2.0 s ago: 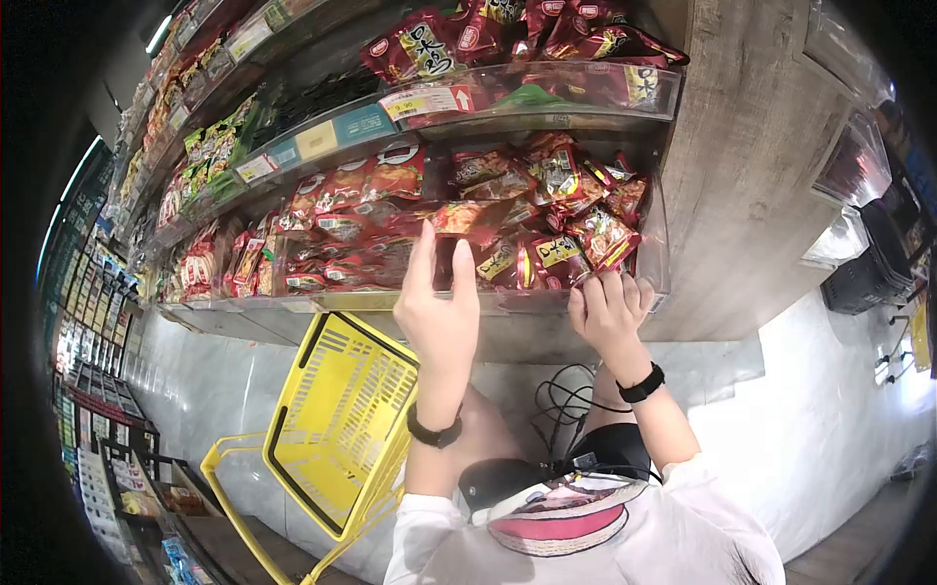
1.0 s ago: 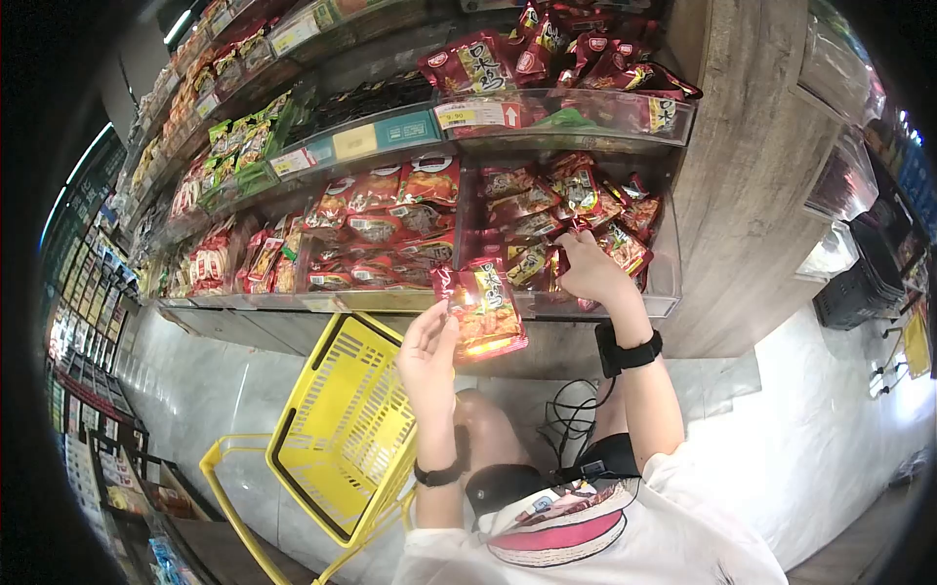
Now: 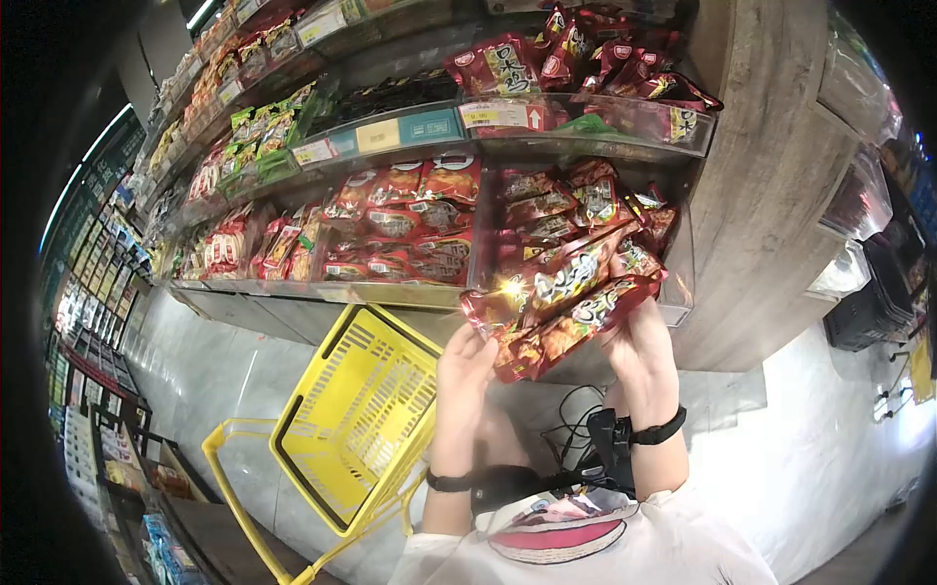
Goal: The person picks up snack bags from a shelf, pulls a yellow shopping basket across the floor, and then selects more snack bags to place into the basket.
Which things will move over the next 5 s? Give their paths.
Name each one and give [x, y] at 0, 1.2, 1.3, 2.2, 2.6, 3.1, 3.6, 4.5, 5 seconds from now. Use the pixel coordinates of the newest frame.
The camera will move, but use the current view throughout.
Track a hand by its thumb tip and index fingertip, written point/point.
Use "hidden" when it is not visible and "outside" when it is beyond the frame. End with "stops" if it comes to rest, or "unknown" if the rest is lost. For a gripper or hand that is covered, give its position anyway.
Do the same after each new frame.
red snack bag: [524, 297] [487, 308] [493, 312] [486, 333] [474, 355] [457, 329] [385, 363] [404, 388] [415, 401]
dark red snack bag with yellow label: [589, 314] [574, 338] [622, 321] [529, 353] [507, 369] [479, 375] [419, 403] hidden hidden
left hand: [494, 345]/[486, 318] [465, 337]/[466, 317] [470, 339]/[467, 320] [488, 352]/[469, 330] [480, 362]/[470, 341] [490, 383]/[463, 343] [401, 387]/[390, 371] [429, 335]/[413, 296] [555, 200]/[553, 189]
right hand: [625, 266]/[610, 253] [613, 314]/[623, 314] [636, 340]/[639, 350] [533, 366]/[529, 330] [513, 381]/[518, 347] [488, 378]/[500, 339] [421, 386]/[426, 355] [458, 342]/[447, 332] [601, 196]/[597, 188]

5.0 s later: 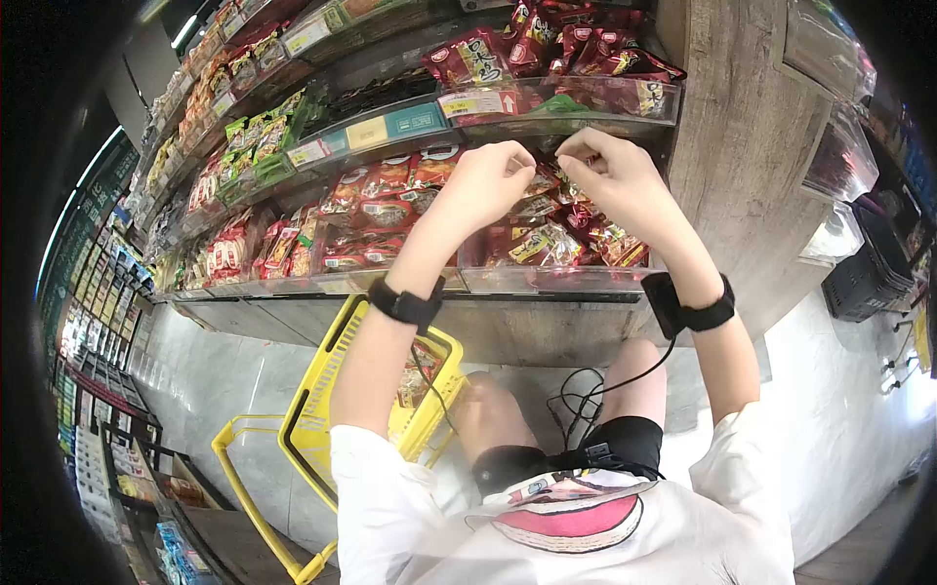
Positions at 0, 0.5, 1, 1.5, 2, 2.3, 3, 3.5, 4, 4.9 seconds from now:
red snack bag: [502, 182] [497, 177] [493, 172] [451, 164] [405, 190] [426, 196] [482, 157] [627, 172] [714, 178] [704, 230]
red snack bag: hidden hidden hidden hidden [501, 177] [485, 133] [499, 184] [633, 172] [719, 178] [712, 230]
red snack bag: hidden hidden hidden hidden hidden hidden hidden hidden [596, 185] [607, 155]
left hand: [530, 174]/[528, 165] [497, 214]/[502, 208] [476, 150]/[487, 126] [430, 171]/[440, 174] [393, 202]/[392, 194] [424, 210]/[406, 200] [512, 207]/[501, 187] [636, 187]/[618, 152] [617, 154]/[602, 156] [596, 172]/[587, 148]
right hand: [568, 162]/[566, 158] [541, 205]/[540, 197] [495, 188]/[514, 174] [467, 181]/[495, 199] [517, 224]/[520, 206] [524, 121]/[494, 92] [522, 210]/[559, 163] [654, 148]/[629, 130] [729, 163]/[714, 155] [714, 208]/[690, 205]

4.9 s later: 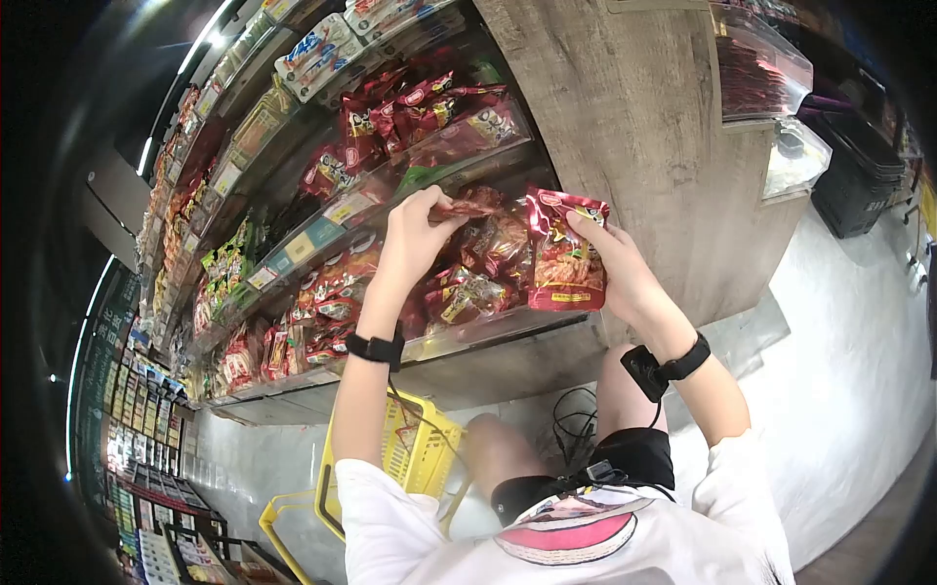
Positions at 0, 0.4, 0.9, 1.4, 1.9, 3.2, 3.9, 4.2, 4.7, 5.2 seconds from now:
red snack bag: [565, 250] [455, 320] [393, 377] [366, 425] [359, 438] [363, 436] hidden hidden hidden hidden
red snack bag: [565, 250] [452, 321] [392, 380] [367, 427] [359, 438] [363, 436] hidden hidden hidden hidden
red snack bag: [466, 208] [455, 317] [401, 387] [378, 431] [366, 438] [363, 439] hidden hidden hidden hidden
dark red snack bag with yellow label: hidden hidden hidden hidden hidden [434, 315] [450, 295] [444, 278] [434, 258] [429, 263]
left hand: [460, 228]/[444, 210] [445, 370]/[441, 353] [394, 408]/[369, 402] [375, 443]/[377, 426] [351, 443]/[362, 435] [338, 383]/[337, 368] [421, 293]/[422, 278] [416, 276]/[432, 275] [437, 282]/[439, 272] [432, 293]/[432, 276]
right hand: [575, 218]/[558, 222] [498, 267]/[470, 277] [408, 379]/[415, 347] [371, 440]/[370, 406] [355, 423]/[362, 406] [442, 291]/[437, 287] [456, 306]/[459, 283] [446, 276]/[453, 270] [456, 246]/[457, 245] [445, 262]/[448, 260]

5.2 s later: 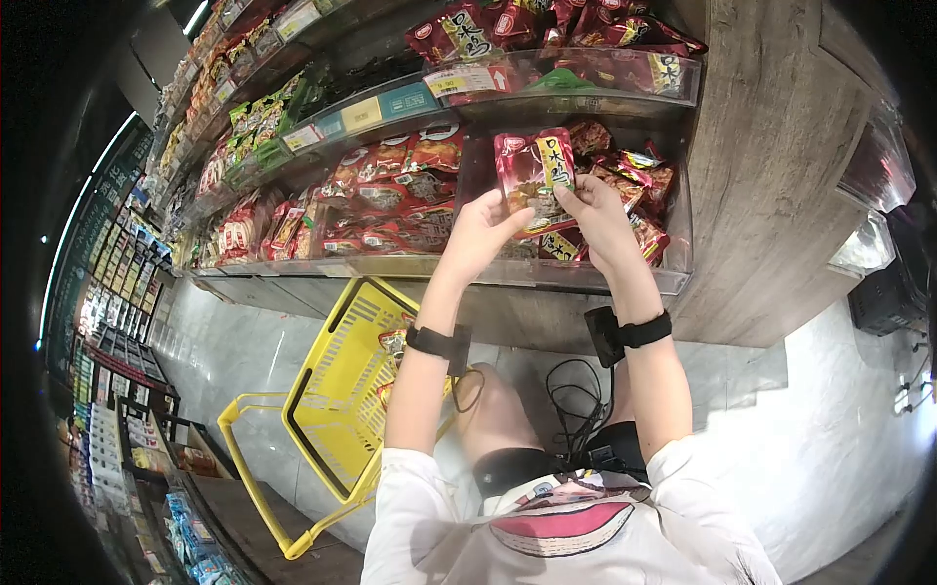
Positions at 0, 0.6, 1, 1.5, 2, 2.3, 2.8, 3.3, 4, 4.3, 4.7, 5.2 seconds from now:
dark red snack bag with yellow label: [536, 178] [536, 173] [511, 173] [544, 182] [561, 177] [553, 186] [546, 179] [529, 189] [521, 186] [510, 186] [512, 186] [505, 183]
red snack bag: hidden hidden hidden hidden hidden hidden [618, 185] [618, 185] [618, 185] [611, 182] [584, 188] [558, 211]
left hand: [530, 213]/[531, 194] [528, 213]/[523, 185] [515, 196]/[512, 174] [505, 194]/[510, 187] [527, 215]/[510, 199] [538, 231]/[513, 210] [510, 204]/[500, 177] [523, 214]/[493, 162] [535, 205]/[527, 186] [528, 195]/[518, 180] [524, 197]/[499, 183] [525, 200]/[503, 185]
right hand: [556, 185]/[555, 184] [556, 182]/[561, 180] [522, 202]/[523, 198] [550, 185]/[559, 178] [573, 181]/[587, 181] [566, 188]/[580, 193] [561, 181]/[560, 181] [549, 183]/[545, 177] [547, 187]/[551, 185] [583, 181]/[615, 167] [585, 184]/[603, 182] [558, 193]/[557, 201]

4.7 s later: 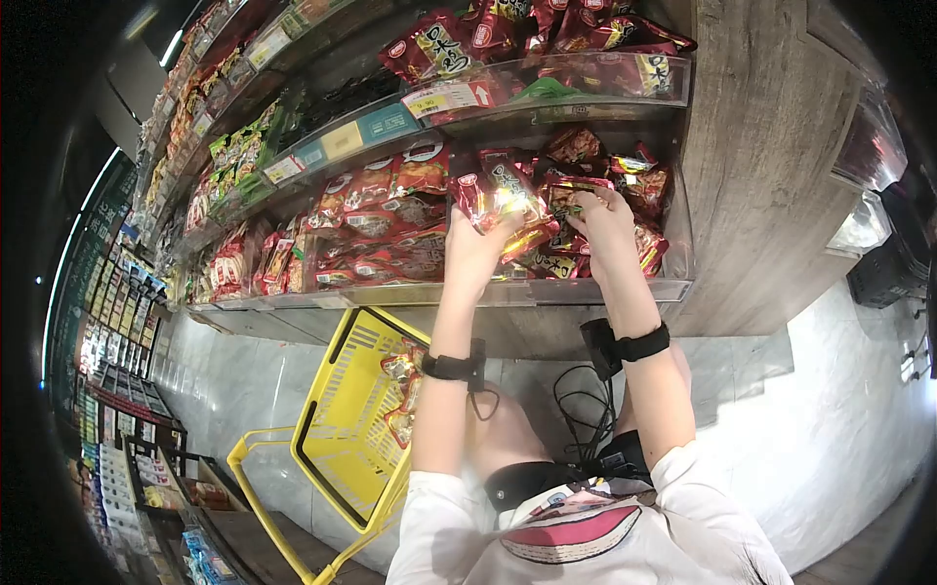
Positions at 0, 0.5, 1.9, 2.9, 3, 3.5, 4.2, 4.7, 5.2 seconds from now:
dark red snack bag with yellow label: [504, 205] [495, 203] [518, 202] [521, 206] [519, 202] [396, 312] [373, 388] [384, 383] hidden
red snack bag: [512, 219] [504, 216] [522, 208] [525, 211] [525, 208] [451, 295] [394, 384] [398, 382] hidden
red snack bag: [577, 199] [553, 226] [532, 228] [529, 216] [527, 210] [460, 308] [397, 386] [402, 384] hidden
left hand: [517, 216]/[490, 202] [518, 219]/[493, 204] [524, 207]/[527, 202] [544, 238]/[508, 198] [551, 239]/[502, 198] [480, 330]/[423, 277] [392, 383]/[389, 384] [389, 385]/[387, 383] [407, 343]/[400, 329]
right hand: [578, 195]/[595, 190] [551, 208]/[551, 215] [537, 206]/[541, 209] [532, 187]/[552, 166] [530, 189]/[558, 158] [469, 307]/[488, 229] [415, 380]/[411, 355] [423, 391]/[418, 377] [418, 376]/[412, 359]

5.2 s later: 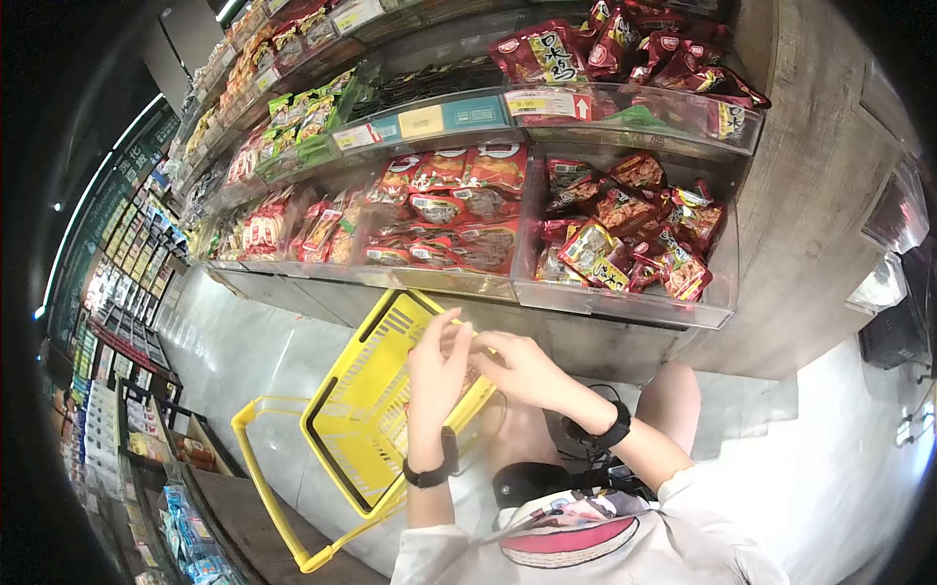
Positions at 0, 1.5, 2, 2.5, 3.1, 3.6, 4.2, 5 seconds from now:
red snack bag: [577, 193] [610, 179] [627, 239] [567, 313] [531, 311] [526, 338] [532, 359] [545, 354]
dark red snack bag with yellow label: [681, 271] [681, 271] [681, 271] [681, 271] [662, 261] [655, 261] [651, 254] [634, 251]
left hand: [467, 330]/[459, 315] [618, 187]/[599, 163] [594, 267]/[592, 235] [560, 327]/[548, 281] [536, 322]/[528, 309] [515, 348]/[519, 329] [527, 368]/[531, 342] [540, 363]/[546, 347]
right hand: [475, 363]/[469, 347] [629, 251]/[639, 240] [650, 243]/[641, 231] [597, 307]/[595, 282] [660, 264]/[680, 243] [645, 287]/[682, 255] [635, 285]/[636, 256] [657, 256]/[662, 254]

